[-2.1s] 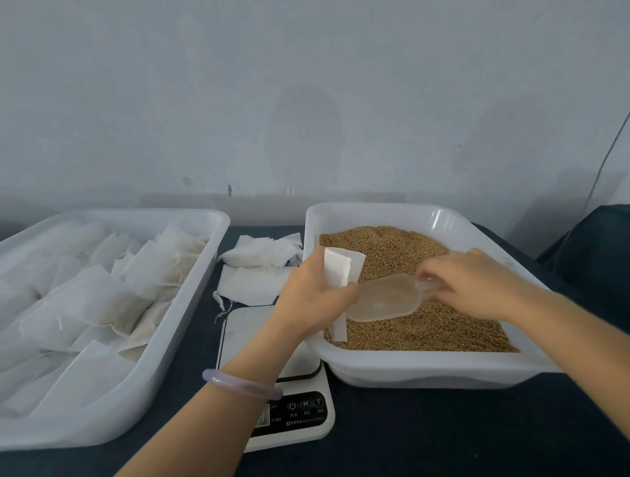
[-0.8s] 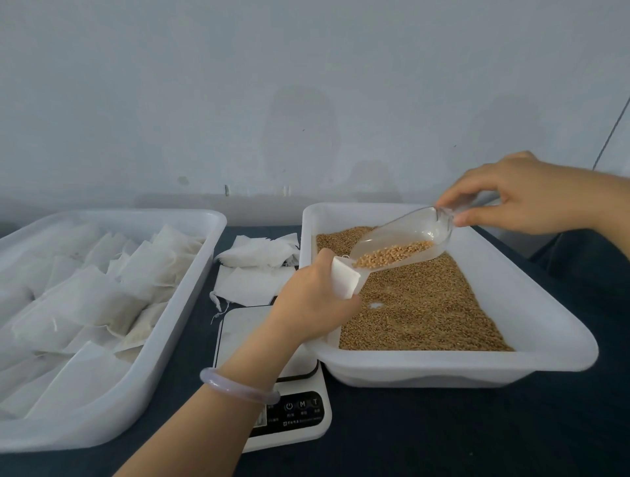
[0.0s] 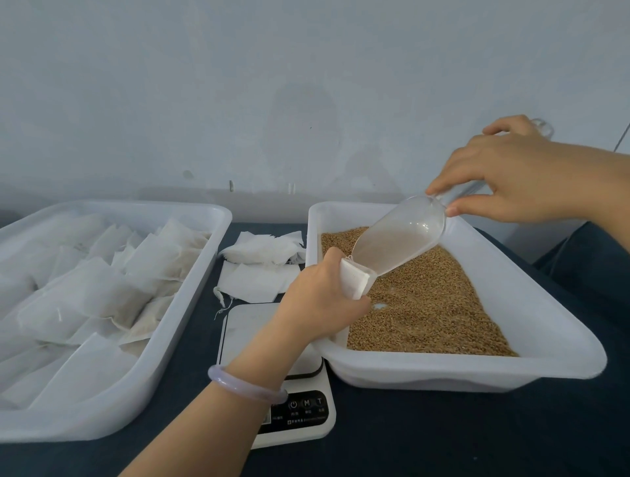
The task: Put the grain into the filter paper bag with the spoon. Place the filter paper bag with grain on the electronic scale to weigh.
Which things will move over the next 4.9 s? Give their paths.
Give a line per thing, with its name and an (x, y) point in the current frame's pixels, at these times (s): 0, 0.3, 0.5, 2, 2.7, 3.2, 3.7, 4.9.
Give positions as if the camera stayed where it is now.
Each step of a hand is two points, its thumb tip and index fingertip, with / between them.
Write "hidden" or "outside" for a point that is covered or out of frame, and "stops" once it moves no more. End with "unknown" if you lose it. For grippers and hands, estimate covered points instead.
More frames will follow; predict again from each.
clear plastic scoop: (411, 229) (423, 226) (411, 276) (383, 341) stops
white filter paper bag: (353, 288) (351, 284) (341, 288) (263, 284) (270, 323) (268, 326) (264, 318) (266, 318)
left hand: (367, 293)/(346, 266) (367, 288)/(347, 264) (358, 275)/(345, 260) (266, 311)/(262, 310) (253, 315)/(257, 315) (253, 323)/(255, 323) (262, 320)/(265, 303) (259, 311)/(268, 302)
right hand: (441, 202)/(419, 189) (452, 206)/(438, 190) (437, 271)/(427, 259) (254, 301)/(279, 294) (262, 318)/(272, 310) (262, 322)/(268, 314) (250, 327)/(252, 285) (253, 323)/(256, 290)

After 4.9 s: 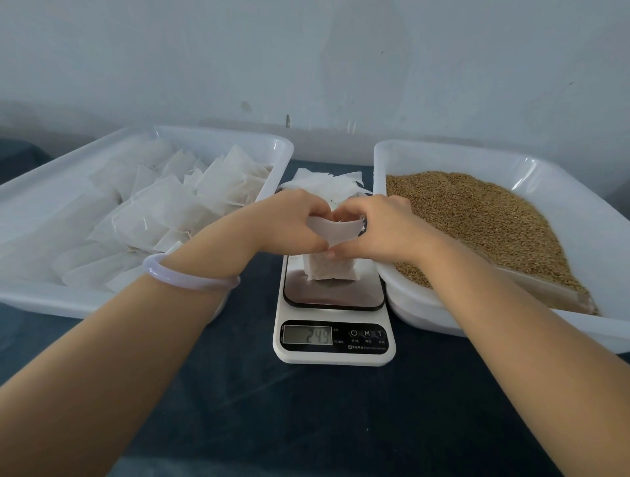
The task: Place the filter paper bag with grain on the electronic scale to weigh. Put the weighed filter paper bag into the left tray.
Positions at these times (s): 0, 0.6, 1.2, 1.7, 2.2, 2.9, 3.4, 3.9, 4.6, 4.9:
white filter paper bag: (332, 249) (330, 248) (331, 231) (319, 201) (196, 173) (200, 204) hidden hidden hidden hidden
left hand: (324, 242)/(333, 234) (324, 242)/(330, 239) (326, 239)/(313, 233) (315, 199)/(288, 198) (192, 179)/(186, 180) (202, 210)/(204, 207) (198, 171)/(194, 126) (216, 215)/(218, 210) (213, 179)/(232, 177) (316, 203)/(320, 200)
right hand: (319, 251)/(323, 220) (325, 248)/(321, 222) (328, 226)/(342, 229) (326, 206)/(333, 192) (330, 197)/(331, 193) (335, 205)/(329, 204) (337, 201)/(331, 198) (336, 200)/(330, 199) (341, 197)/(334, 196) (365, 178)/(357, 168)

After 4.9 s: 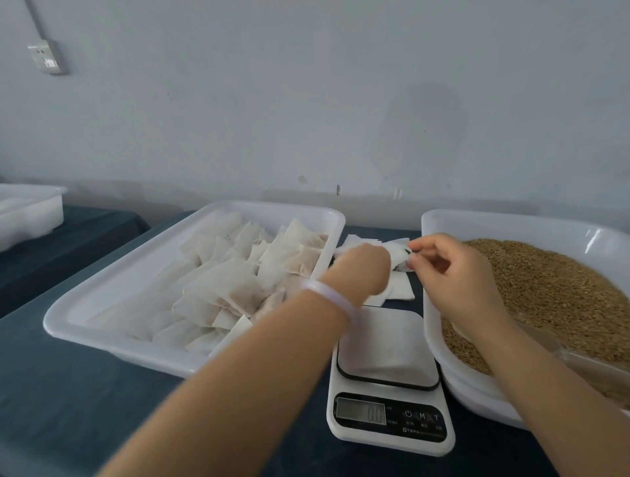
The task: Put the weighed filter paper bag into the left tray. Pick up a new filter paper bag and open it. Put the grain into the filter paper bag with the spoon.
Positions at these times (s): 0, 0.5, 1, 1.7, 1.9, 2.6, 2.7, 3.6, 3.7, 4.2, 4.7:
clear plastic scoop: (549, 346) (549, 346) (549, 346) (549, 346) (549, 346) (549, 346) (549, 346) (549, 346) (549, 346) (549, 346) (572, 300)
white filter paper bag: (386, 288) (373, 282) (404, 252) (413, 264) (427, 275) (423, 297) (418, 300) (450, 305) (438, 307) (479, 260) hidden
left hand: (366, 273)/(369, 269) (355, 283)/(347, 271) (395, 272)/(391, 246) (378, 255)/(368, 246) (389, 277)/(381, 256) (398, 307)/(403, 304) (399, 312)/(402, 309) (396, 332)/(416, 291) (404, 343)/(424, 304) (406, 298)/(409, 291) (404, 278)/(401, 271)
right hand: (413, 256)/(405, 247) (411, 257)/(402, 246) (400, 248)/(412, 232) (403, 250)/(411, 227) (387, 272)/(389, 246) (397, 297)/(384, 292) (397, 300)/(380, 294) (423, 330)/(406, 298) (418, 326)/(399, 301) (564, 364)/(559, 338) (573, 331)/(585, 328)

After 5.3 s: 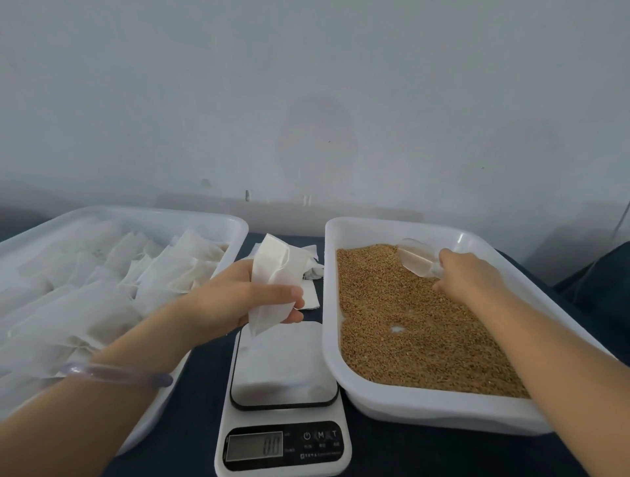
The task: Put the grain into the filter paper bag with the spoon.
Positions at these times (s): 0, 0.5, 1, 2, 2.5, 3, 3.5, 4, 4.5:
clear plastic scoop: (423, 261) (406, 279) (439, 319) (541, 290) (487, 279) (473, 270) (466, 266) (457, 321) (478, 293)
white filter paper bag: (275, 282) (275, 284) (372, 256) (378, 291) (380, 305) (380, 302) (378, 300) (373, 299) (372, 298)
left hand: (304, 300)/(303, 294) (309, 301)/(302, 296) (400, 276)/(383, 265) (395, 309)/(375, 294) (412, 325)/(388, 302) (409, 316)/(378, 296) (393, 311)/(369, 289) (393, 307)/(367, 290) (393, 304)/(369, 289)
right hand: (435, 281)/(445, 268) (423, 288)/(429, 290) (459, 314)/(448, 309) (536, 271)/(497, 250) (489, 245)/(468, 227) (481, 234)/(460, 214) (483, 237)/(464, 215) (466, 308)/(461, 291) (485, 288)/(492, 279)

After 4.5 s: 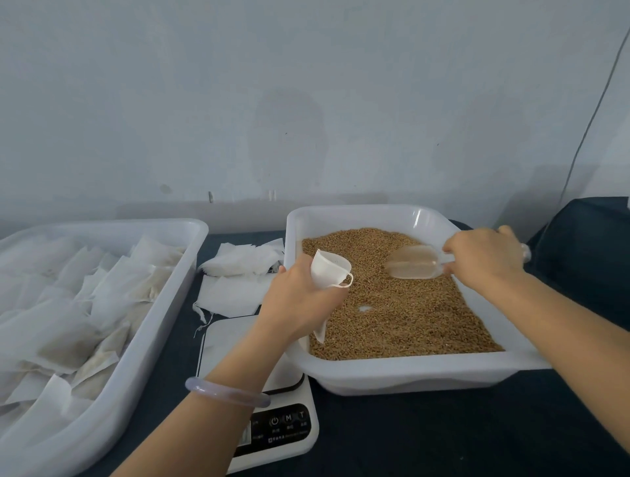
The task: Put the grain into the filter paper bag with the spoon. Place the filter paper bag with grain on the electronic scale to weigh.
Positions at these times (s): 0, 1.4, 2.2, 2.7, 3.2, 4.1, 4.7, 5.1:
clear plastic scoop: (421, 263) (388, 241) (400, 263) (378, 310) (392, 248) (385, 316) (394, 323) (394, 323)
white filter paper bag: (329, 281) (335, 289) (333, 287) (332, 287) (333, 287) (286, 261) (242, 278) (236, 296)
left hand: (346, 283)/(327, 273) (354, 286)/(324, 279) (350, 281)/(323, 277) (350, 279)/(323, 276) (350, 279)/(325, 275) (300, 236)/(317, 240) (248, 258)/(263, 224) (231, 324)/(226, 312)
right hand: (440, 258)/(446, 249) (428, 214)/(409, 197) (429, 254)/(418, 236) (403, 306)/(394, 293) (435, 246)/(423, 236) (413, 320)/(409, 310) (237, 284)/(235, 271) (237, 319)/(252, 304)

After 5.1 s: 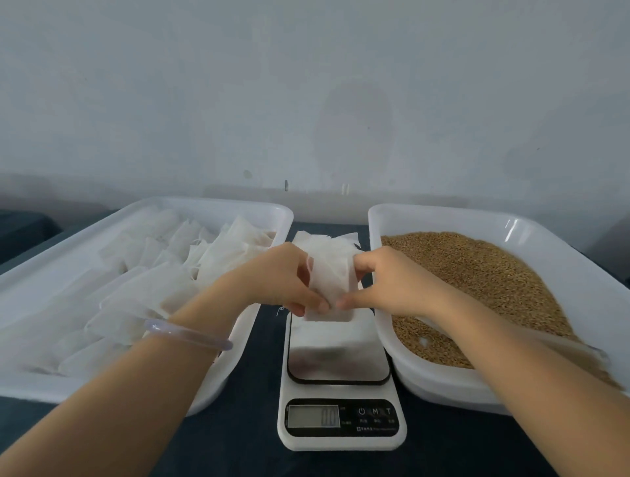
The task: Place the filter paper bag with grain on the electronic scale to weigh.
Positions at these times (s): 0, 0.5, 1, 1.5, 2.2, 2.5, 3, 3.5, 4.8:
white filter paper bag: (331, 283) (331, 305) (332, 310) (331, 301) (333, 300) (332, 299) (332, 300) (337, 294) (458, 281)
left hand: (324, 310)/(317, 297) (319, 309)/(310, 307) (318, 314)/(314, 314) (334, 314)/(325, 284) (336, 309)/(330, 270) (335, 308)/(329, 273) (335, 308)/(330, 283) (329, 279)/(322, 287) (331, 258)/(330, 252)
right hand: (332, 306)/(346, 294) (335, 320)/(352, 310) (337, 320)/(359, 311) (327, 321)/(330, 274) (323, 317)/(328, 266) (324, 317)/(327, 266) (325, 321)/(327, 269) (322, 312)/(329, 276) (444, 304)/(452, 300)

